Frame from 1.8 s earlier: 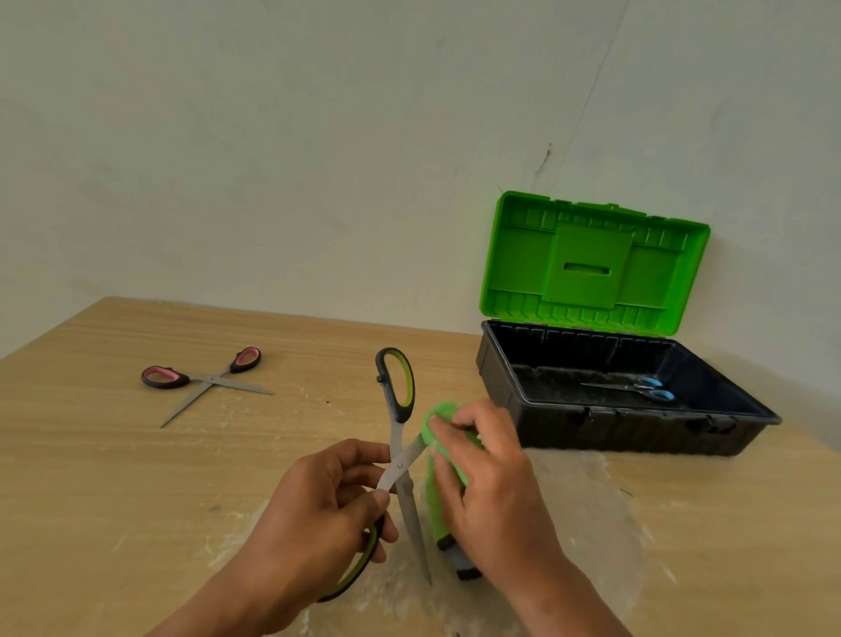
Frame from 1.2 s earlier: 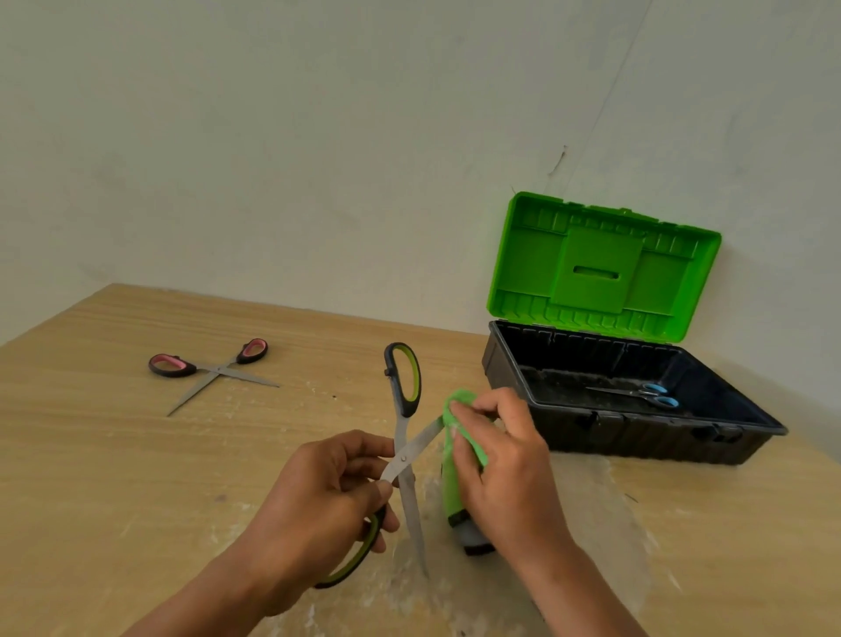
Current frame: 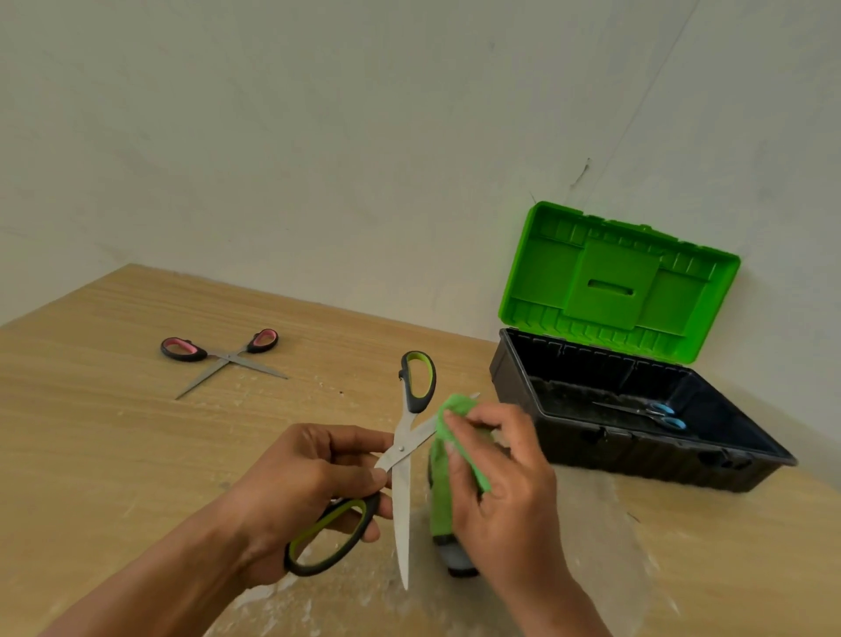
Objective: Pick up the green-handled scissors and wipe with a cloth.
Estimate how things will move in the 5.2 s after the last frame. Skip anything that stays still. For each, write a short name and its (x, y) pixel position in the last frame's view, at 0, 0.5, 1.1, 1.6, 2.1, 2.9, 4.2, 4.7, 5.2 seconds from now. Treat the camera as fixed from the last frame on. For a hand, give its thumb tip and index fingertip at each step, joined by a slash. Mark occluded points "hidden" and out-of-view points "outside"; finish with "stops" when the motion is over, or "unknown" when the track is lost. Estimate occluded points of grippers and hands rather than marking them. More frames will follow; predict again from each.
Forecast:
green-handled scissors: (401, 450) (401, 458) (399, 462) (390, 451) (387, 437) (377, 425) (393, 441) (393, 441) (382, 429)
green and grey cloth: (451, 482) (481, 470) (436, 491) (428, 509) (420, 526) (424, 566) (430, 556) (425, 550) (415, 571)
left hand: (382, 489)/(409, 463) (382, 489)/(401, 465) (385, 484)/(404, 468) (389, 504)/(402, 454) (368, 483)/(390, 444) (360, 471)/(384, 437) (364, 489)/(397, 456) (365, 485)/(399, 461) (359, 470)/(389, 446)
right hand: (458, 438)/(453, 407) (483, 435)/(488, 397) (426, 468)/(416, 434) (418, 483)/(395, 457) (410, 489)/(384, 462) (402, 525)/(374, 505) (404, 506)/(378, 481) (404, 490)/(380, 460) (388, 528)/(363, 498)

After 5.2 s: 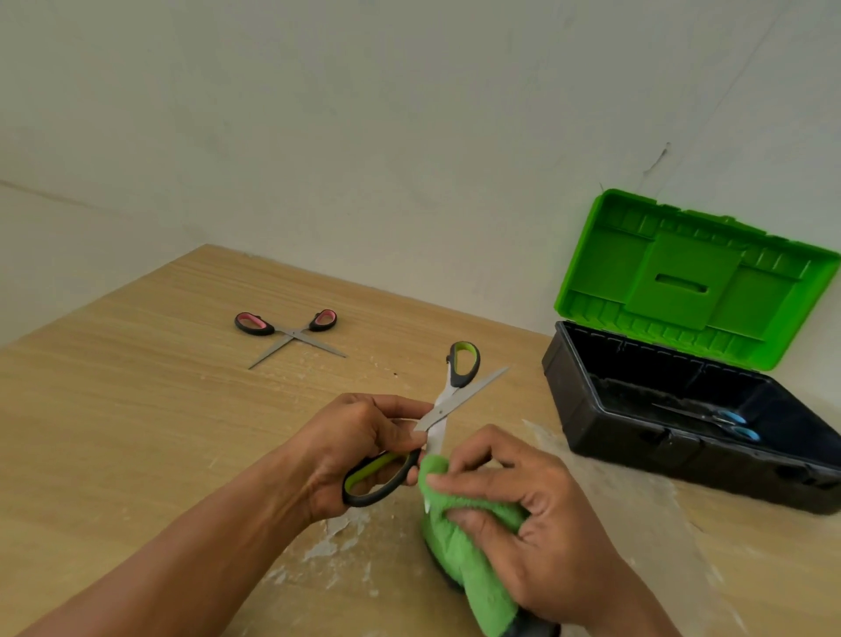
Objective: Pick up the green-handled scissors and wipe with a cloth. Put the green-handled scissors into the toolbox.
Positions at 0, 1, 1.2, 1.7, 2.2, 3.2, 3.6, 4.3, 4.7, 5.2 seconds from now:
green-handled scissors: (440, 411) (463, 429) (458, 423) (441, 412) (427, 392) (436, 334) (485, 338) (587, 335) (648, 358) (688, 351)
green and grey cloth: (472, 549) (486, 525) (482, 522) (478, 557) (514, 490) stops
left hand: (418, 448)/(447, 428) (436, 471)/(463, 440) (438, 465)/(463, 432) (420, 455)/(441, 421) (418, 430)/(423, 394) (471, 367)/(440, 341) (434, 324)/(432, 317) (548, 396)/(520, 369) (583, 374)/(587, 339) (652, 391)/(614, 334)
right hand: (448, 504)/(426, 473) (477, 469)/(452, 445) (477, 463)/(454, 438) (462, 498)/(438, 475) (517, 448)/(511, 400) (505, 412)/(493, 403) (536, 429)/(535, 398) (567, 404)/(582, 393) (647, 383)/(646, 325) (705, 361)/(683, 352)

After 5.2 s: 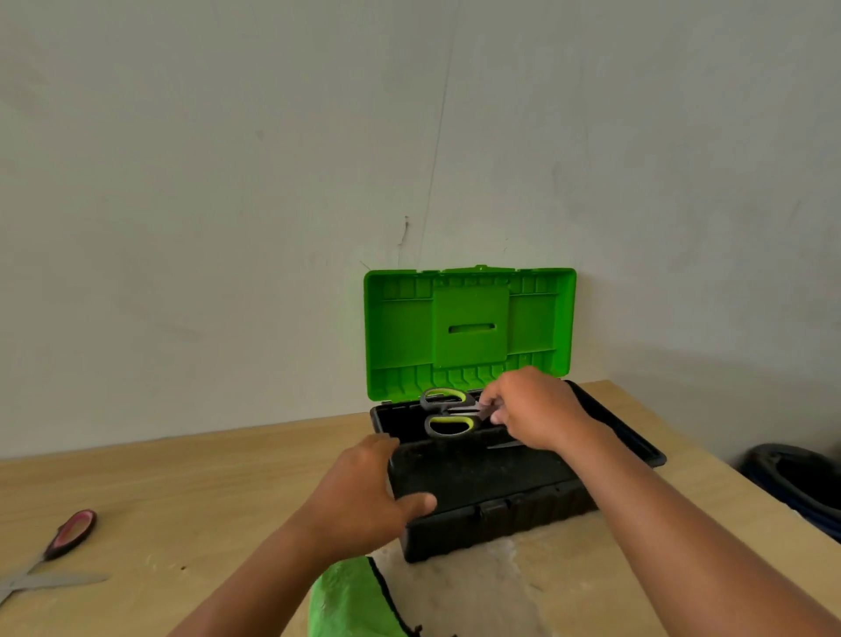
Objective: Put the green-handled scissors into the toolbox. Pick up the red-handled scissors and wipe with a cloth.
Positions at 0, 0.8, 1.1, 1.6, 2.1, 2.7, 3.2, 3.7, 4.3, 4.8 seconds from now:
green-handled scissors: (477, 411) (434, 454) (437, 461) (442, 472) stops
green and grey cloth: (357, 607) (357, 607) (357, 607) outside (329, 618) outside outside outside outside outside
red-handled scissors: (16, 583) (16, 583) (16, 583) (16, 583) (0, 615) outside (183, 627) outside outside (168, 636)
left hand: (438, 491)/(403, 426) (433, 500)/(398, 437) (349, 494)/(327, 465) outside outside outside outside/(167, 631) outside outside outside
right hand: (496, 413)/(479, 409) (447, 449)/(440, 441) (371, 448)/(370, 458) outside/(311, 583) (263, 626)/(276, 574) outside/(278, 635) outside/(238, 631) outside outside outside

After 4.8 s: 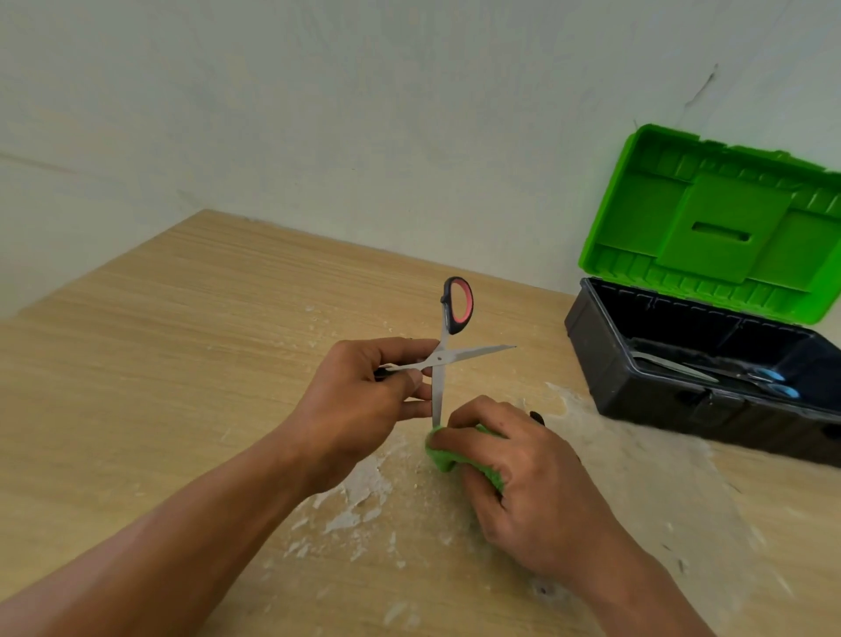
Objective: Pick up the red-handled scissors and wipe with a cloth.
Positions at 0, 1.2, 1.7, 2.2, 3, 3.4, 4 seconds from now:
green and grey cloth: (473, 466) (494, 475) (485, 478) (488, 467) (480, 490) (491, 494) (518, 469)
red-handled scissors: (439, 359) (459, 375) (459, 387) (462, 383) (445, 371) (455, 382) (459, 371)
left hand: (411, 376)/(445, 350) (432, 396)/(461, 368) (434, 401)/(463, 378) (434, 397)/(466, 377) (417, 389)/(437, 369) (427, 397)/(449, 378) (433, 391)/(450, 356)
right hand: (461, 461)/(427, 447) (476, 416)/(472, 383) (461, 419)/(450, 401) (464, 407)/(453, 391) (451, 433)/(434, 424) (455, 432)/(438, 419) (495, 401)/(484, 381)

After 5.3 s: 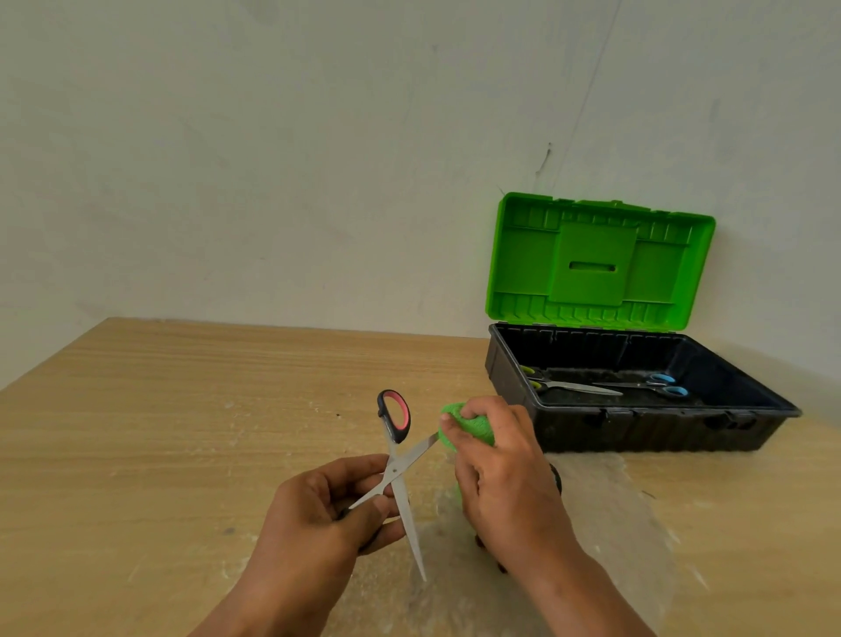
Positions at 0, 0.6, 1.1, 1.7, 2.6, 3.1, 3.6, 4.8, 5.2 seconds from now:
green and grey cloth: (470, 447) (441, 516) (431, 534) (436, 532) (457, 506) (435, 530) (433, 531) (425, 534) (415, 541)
left hand: (387, 508)/(400, 473) (381, 497)/(397, 456) (387, 501)/(408, 464) (386, 505)/(415, 466) (384, 512)/(412, 469) (381, 506)/(407, 467) (388, 506)/(408, 467) (378, 512)/(414, 483) (372, 510)/(417, 481)
right hand: (456, 457)/(443, 419) (428, 445)/(427, 425) (408, 466)/(401, 451) (412, 464)/(404, 447) (445, 431)/(440, 414) (410, 466)/(404, 442) (409, 464)/(400, 446) (394, 478)/(390, 467) (388, 481)/(384, 470)

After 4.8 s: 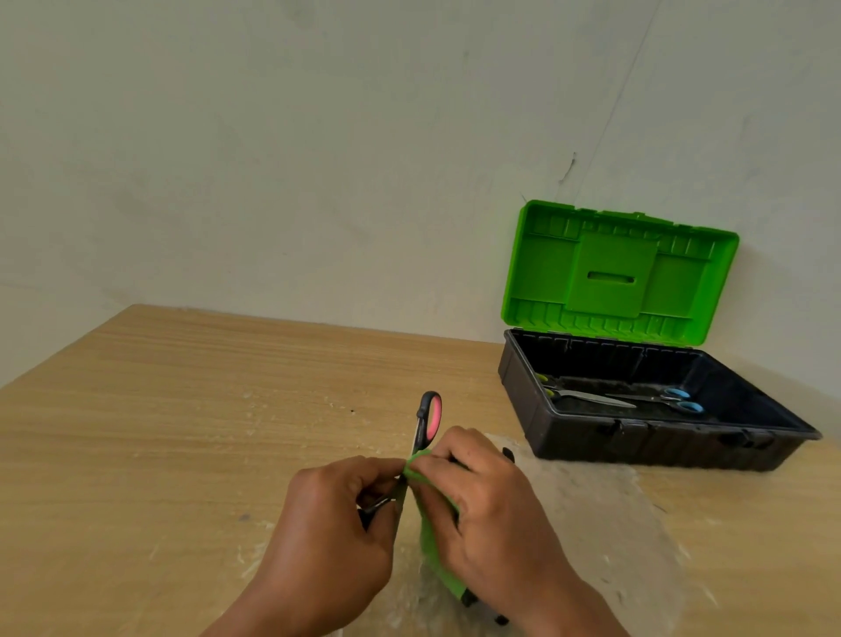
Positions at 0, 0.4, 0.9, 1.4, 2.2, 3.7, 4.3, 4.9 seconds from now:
green and grey cloth: (438, 532) (428, 538) (426, 534) (439, 527) (455, 508) (470, 523) (483, 503) (478, 508)
red-handled scissors: (406, 473) (402, 475) (401, 470) (400, 469) (396, 451) (365, 431) (369, 433) (347, 472)
left hand: (392, 508)/(431, 480) (386, 505)/(434, 479) (385, 497)/(428, 468) (382, 495)/(409, 470) (385, 483)/(399, 452) (365, 464)/(373, 425) (371, 459)/(380, 428) (346, 433)/(355, 463)
right hand: (409, 475)/(405, 464) (404, 477)/(400, 466) (404, 478)/(399, 466) (426, 456)/(419, 446) (450, 440)/(450, 421) (453, 455)/(442, 438) (477, 436)/(473, 417) (471, 438)/(469, 423)

